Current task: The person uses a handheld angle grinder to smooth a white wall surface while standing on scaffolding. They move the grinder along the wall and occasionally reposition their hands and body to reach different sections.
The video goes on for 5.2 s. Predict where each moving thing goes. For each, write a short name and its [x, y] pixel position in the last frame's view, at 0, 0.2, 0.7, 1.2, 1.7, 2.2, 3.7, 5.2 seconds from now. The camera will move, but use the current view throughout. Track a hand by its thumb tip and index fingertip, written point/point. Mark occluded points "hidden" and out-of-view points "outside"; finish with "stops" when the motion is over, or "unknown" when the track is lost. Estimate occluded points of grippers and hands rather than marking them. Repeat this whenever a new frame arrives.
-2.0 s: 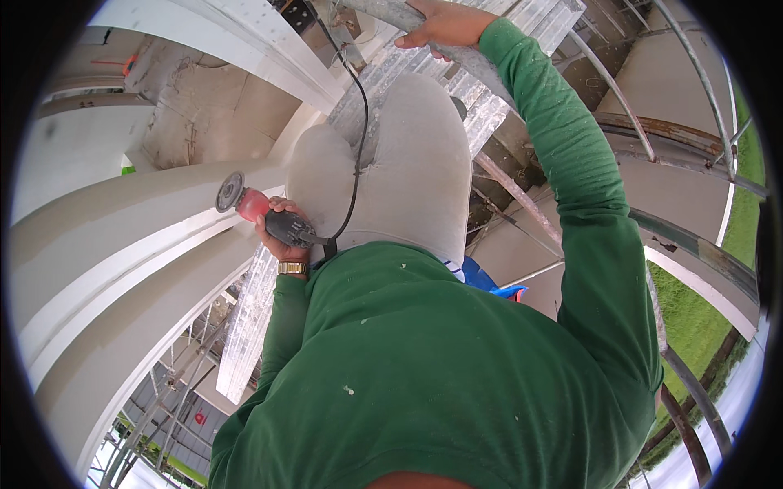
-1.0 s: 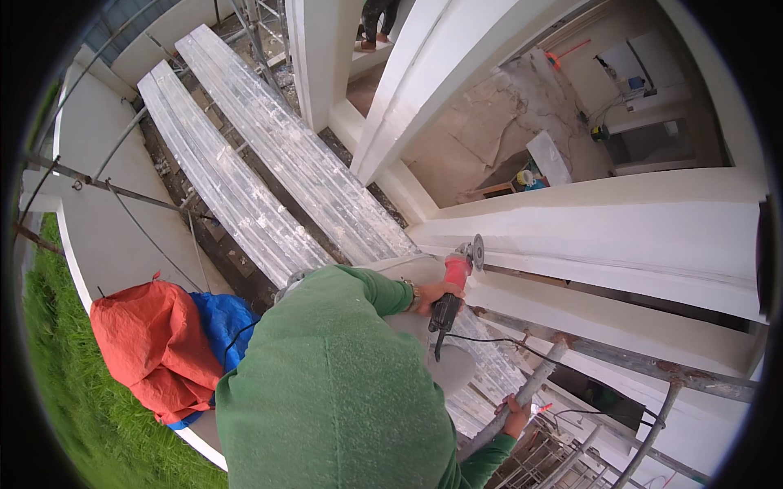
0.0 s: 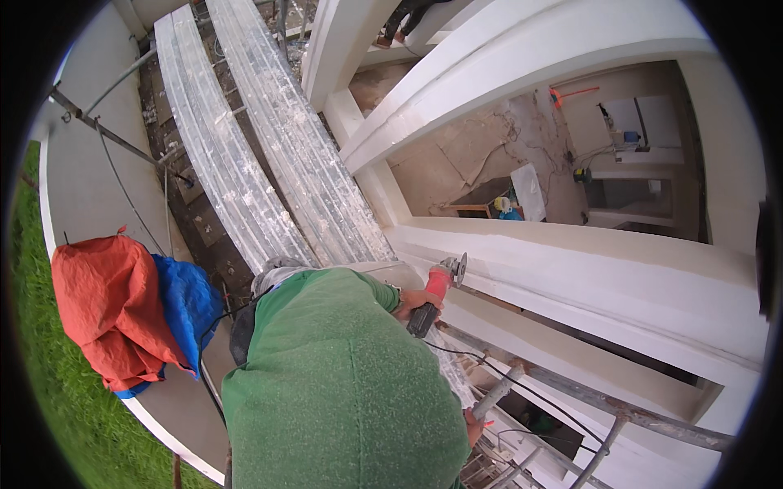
red and black angle grinder: [436, 291] [436, 292] [437, 291] [436, 291] [434, 289] [434, 288] [430, 276] [449, 279]
left hand: [442, 306]/[440, 311] [443, 307]/[441, 311] [444, 306]/[441, 311] [443, 305]/[441, 311] [443, 303]/[439, 309] [443, 301]/[439, 306] [436, 271]/[433, 278] [465, 298]/[458, 299]
right hand: [468, 408]/[477, 405] [468, 410]/[476, 406] [467, 411]/[474, 406] [468, 410]/[476, 406] [468, 410]/[475, 405] [467, 411]/[473, 406] [462, 394]/[464, 389] [472, 387]/[475, 378]

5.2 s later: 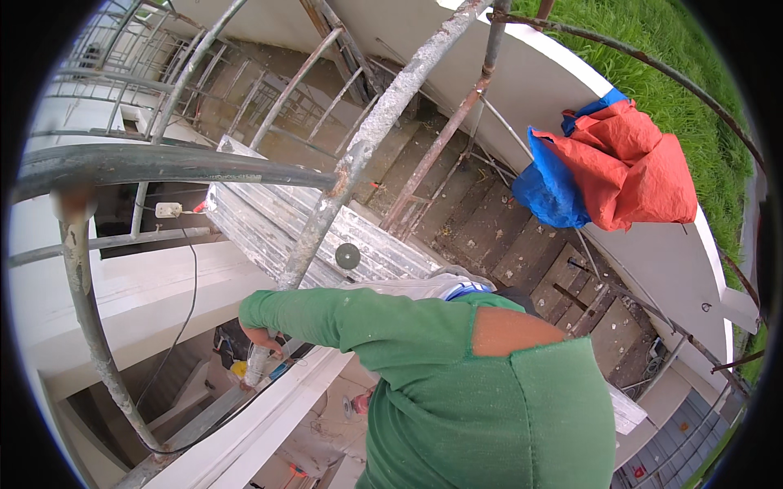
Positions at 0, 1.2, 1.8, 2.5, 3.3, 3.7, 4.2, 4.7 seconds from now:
red and black angle grinder: [361, 403] [358, 419] [388, 408] [361, 385] [358, 383] [365, 388] [377, 395] [385, 401]
left hand: [338, 395]/[340, 387] [336, 408]/[340, 400] [385, 412]/[386, 399] [353, 384]/[352, 377] [349, 380]/[349, 372] [356, 385]/[354, 376] [370, 388]/[370, 380] [379, 396]/[378, 388]
right hand: [287, 353]/[282, 344] [285, 353]/[276, 347] [289, 335]/[275, 324] [270, 299]/[260, 292] [266, 288]/[257, 283] [270, 306]/[263, 299] [268, 289]/[263, 285] [260, 283]/[254, 279]

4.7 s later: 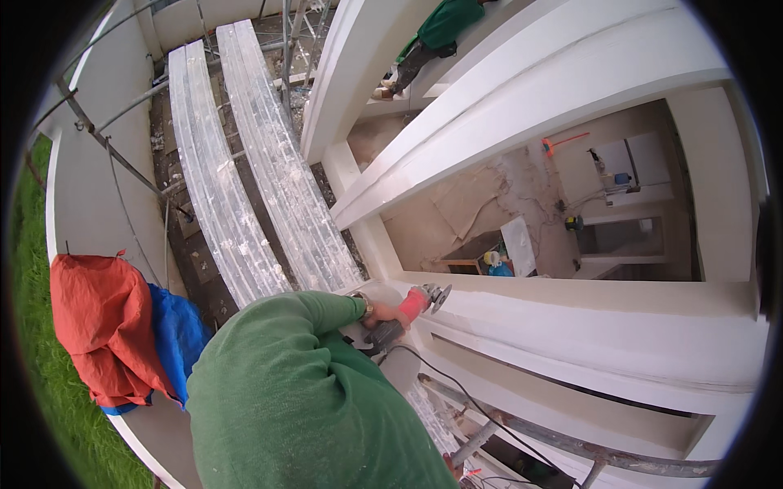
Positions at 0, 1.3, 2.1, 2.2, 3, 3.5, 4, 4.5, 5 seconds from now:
red and black angle grinder: [406, 313] [396, 292] [401, 300] [400, 302] [398, 294] [397, 291] [395, 290] [395, 288] [393, 283]
left hand: [408, 329]/[404, 331] [397, 299]/[396, 306] [402, 307]/[400, 313] [402, 310]/[401, 316] [404, 302]/[403, 309] [404, 297]/[404, 306] [404, 294]/[404, 301] [403, 289]/[402, 297] [399, 281]/[400, 290]
right hand: [444, 455]/[448, 455] outside/[568, 449] outside [535, 487]/[511, 432] [380, 390]/[387, 394] [384, 392]/[394, 397] stops

